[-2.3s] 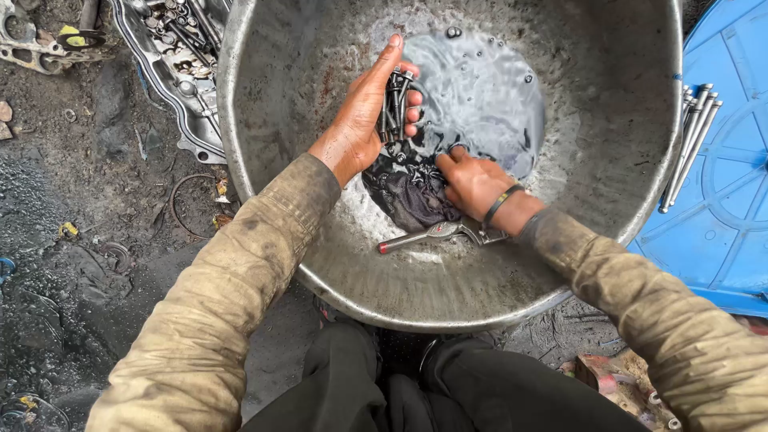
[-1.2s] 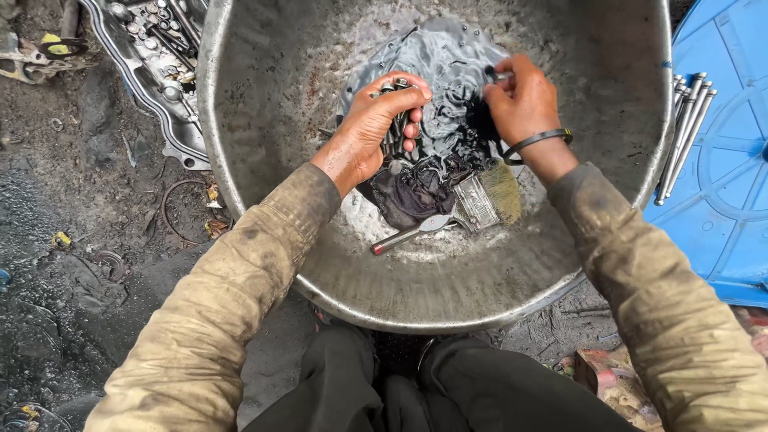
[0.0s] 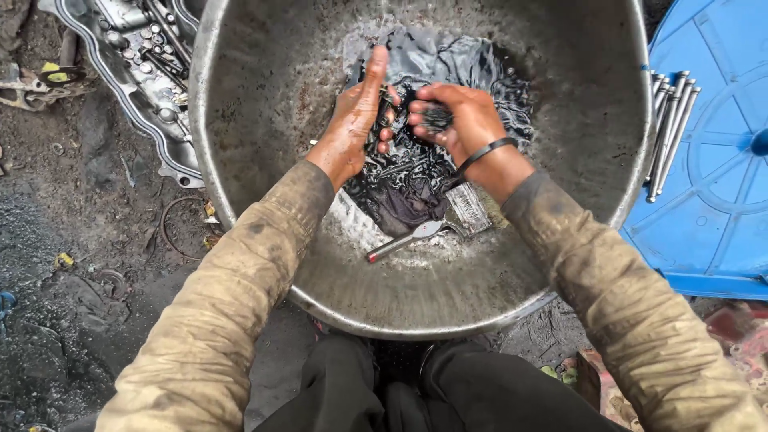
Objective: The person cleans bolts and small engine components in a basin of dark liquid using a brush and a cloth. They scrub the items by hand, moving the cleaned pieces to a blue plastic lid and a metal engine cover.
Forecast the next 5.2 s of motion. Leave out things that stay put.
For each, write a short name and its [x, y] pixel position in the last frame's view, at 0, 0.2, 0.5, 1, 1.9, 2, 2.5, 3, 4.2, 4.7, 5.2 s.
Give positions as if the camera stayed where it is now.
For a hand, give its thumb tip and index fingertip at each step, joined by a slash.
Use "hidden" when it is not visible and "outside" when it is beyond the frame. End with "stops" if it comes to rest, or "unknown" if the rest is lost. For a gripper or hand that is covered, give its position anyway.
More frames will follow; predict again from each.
bunch of short bolts: [385, 110] [393, 122] [447, 105] [466, 116] [477, 111] [513, 79] [479, 139] [470, 157] [473, 152] [451, 157] [441, 184]
left hand: [381, 55]/[391, 101] [402, 77]/[411, 92] [454, 71]/[435, 50] [439, 110]/[443, 101] [395, 81]/[402, 70] [384, 76]/[392, 70] [404, 148]/[407, 146] [408, 168]/[404, 150] [391, 151]/[387, 139] [458, 61]/[456, 105] [377, 27]/[409, 95]
right hand: [438, 92]/[427, 97] [430, 91]/[422, 94] [470, 75]/[431, 62] [507, 67]/[448, 54] [430, 139]/[422, 92] [475, 120]/[461, 60] [467, 161]/[455, 129] [458, 175]/[449, 153] [477, 190]/[455, 168] [425, 171]/[432, 89] [416, 202]/[426, 143]

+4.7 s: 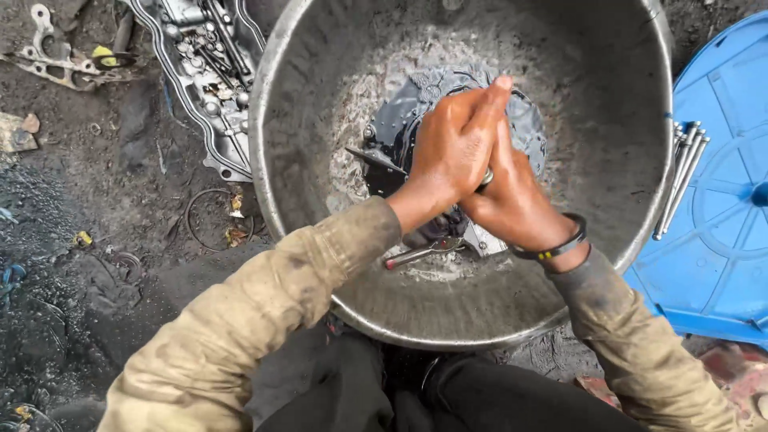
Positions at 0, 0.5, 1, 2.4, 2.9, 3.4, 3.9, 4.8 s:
bunch of short bolts: [485, 175] [473, 199] hidden hidden [663, 262] stops
left hand: [506, 89]/[492, 128] [427, 49]/[444, 114] [456, 113]/[431, 104] [410, 168]/[408, 131] [204, 52]/[212, 48] [224, 39]/[226, 43] [203, 40]/[209, 41] outside
right hand: [457, 186]/[475, 111] [446, 214]/[463, 159] [538, 184]/[516, 151] unknown

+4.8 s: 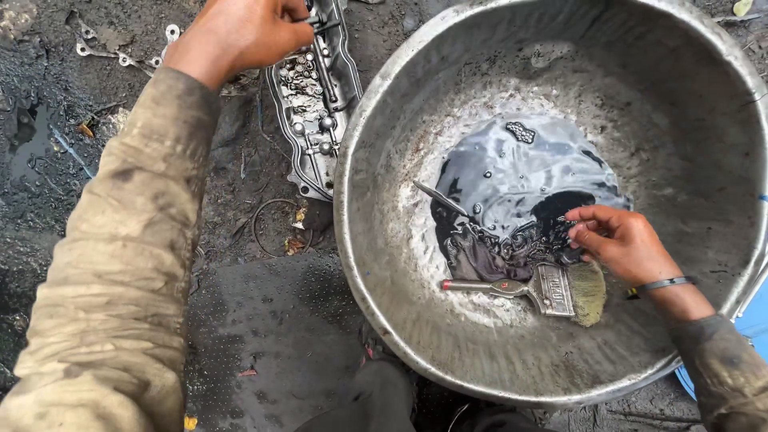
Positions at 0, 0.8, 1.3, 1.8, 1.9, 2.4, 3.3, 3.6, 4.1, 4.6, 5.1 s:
small bunch of dark bolts: [308, 20] [531, 204] [517, 206] [507, 173] [500, 173] [499, 164] [488, 169] [496, 173] [512, 188] [490, 181] [491, 181]
left hand: [313, 33]/[305, 27] [517, 193]/[527, 199] [509, 193]/[521, 201] [520, 183]/[522, 188] [515, 176]/[519, 182] [506, 167]/[490, 181] [490, 176]/[488, 172] [496, 168]/[488, 180] [518, 190]/[493, 198] [496, 192]/[482, 189] [492, 191]/[474, 191]
right hand: [575, 233]/[567, 221] [543, 203]/[561, 173] [530, 236]/[531, 216] [511, 200]/[502, 194] [529, 198]/[524, 192] [536, 173]/[534, 169] [538, 165]/[533, 163] [534, 173]/[526, 172] [521, 162]/[513, 181] [512, 175]/[502, 175] [542, 157]/[544, 167]

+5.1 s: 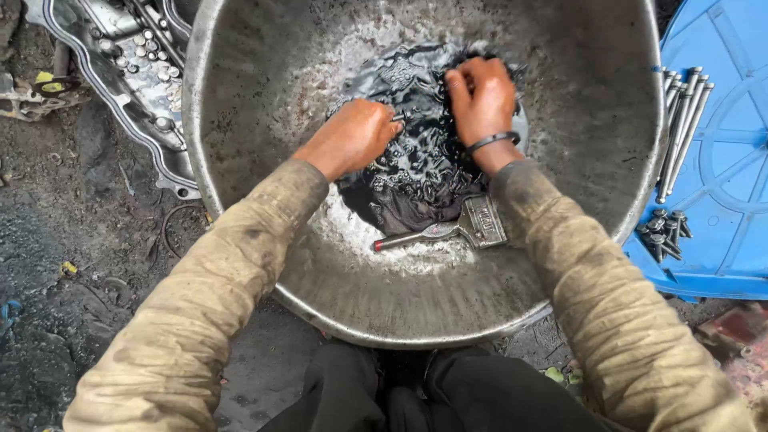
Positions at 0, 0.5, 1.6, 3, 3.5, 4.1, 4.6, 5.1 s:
small bunch of dark bolts: [396, 118] [404, 113] [391, 114] [432, 121] [467, 117] [481, 142] [679, 165] hidden
left hand: [399, 129]/[383, 134] [405, 129]/[393, 131] [400, 110]/[392, 134] [429, 129]/[416, 129] [392, 122]/[375, 122] [393, 122]/[381, 121] [373, 134]/[379, 116] [337, 110]/[350, 87]
right hand: [441, 76]/[449, 86] [411, 95]/[418, 116] [443, 83]/[441, 98] [436, 90]/[435, 88] [478, 121]/[447, 96] [473, 161]/[447, 139] [675, 166]/[679, 129] unknown

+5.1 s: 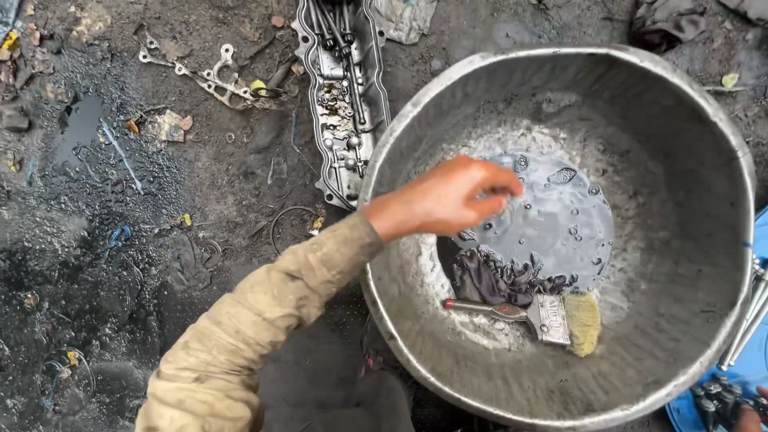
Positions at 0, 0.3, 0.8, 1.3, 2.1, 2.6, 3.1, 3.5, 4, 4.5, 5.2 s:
long steel bolt: [356, 91] [356, 91] [356, 91] [366, 94] [473, 126] [532, 184] [515, 193] [526, 213] [509, 217] [526, 215] [561, 195]
dark cloth rag: [500, 277] [500, 277] [500, 277] [500, 277] [500, 277] [500, 277] [495, 287] [536, 241] [555, 230] [538, 226] [549, 228]
left hand: [496, 200]/[511, 190] [354, 26]/[358, 16] [351, 58]/[361, 59] [358, 69]/[356, 75] [478, 121]/[480, 128] [538, 170]/[532, 188] [503, 191]/[507, 197] [521, 217]/[523, 220] [488, 215]/[491, 214] [516, 223]/[507, 218] [522, 201]/[520, 199]

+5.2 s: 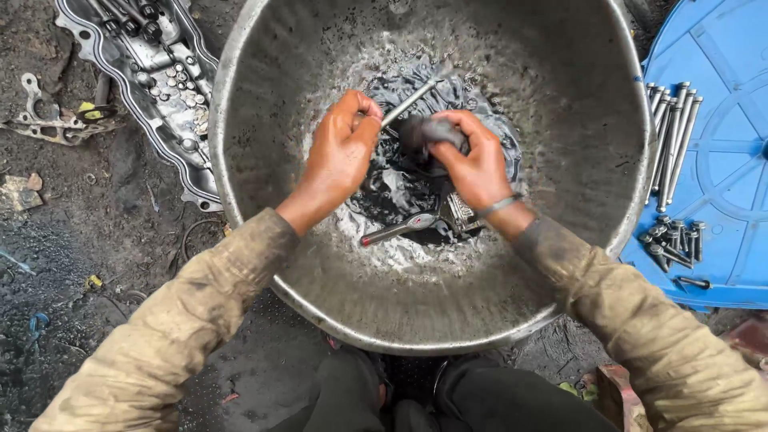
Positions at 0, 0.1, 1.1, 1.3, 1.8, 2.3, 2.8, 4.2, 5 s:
long steel bolt: [406, 103] [420, 119] [400, 100] [372, 95] [390, 100] [490, 126] [760, 109] hidden hidden
dark cloth rag: [430, 138] [430, 154] [414, 163] [441, 177] [462, 152] stops
left hand: [378, 126]/[377, 125] [402, 131]/[400, 132] [409, 94]/[412, 119] [394, 86]/[385, 111] [405, 90]/[391, 123] [422, 133]/[404, 138] [416, 165]/[403, 140] [334, 188]/[360, 169] [189, 81]/[193, 80]
right hand: [442, 144]/[436, 125] [446, 112]/[438, 111] [397, 172]/[400, 176] [428, 188]/[441, 176] [409, 157]/[403, 168] [523, 142]/[527, 144] [725, 171]/[703, 188] [637, 203]/[644, 204] [542, 217]/[547, 208]

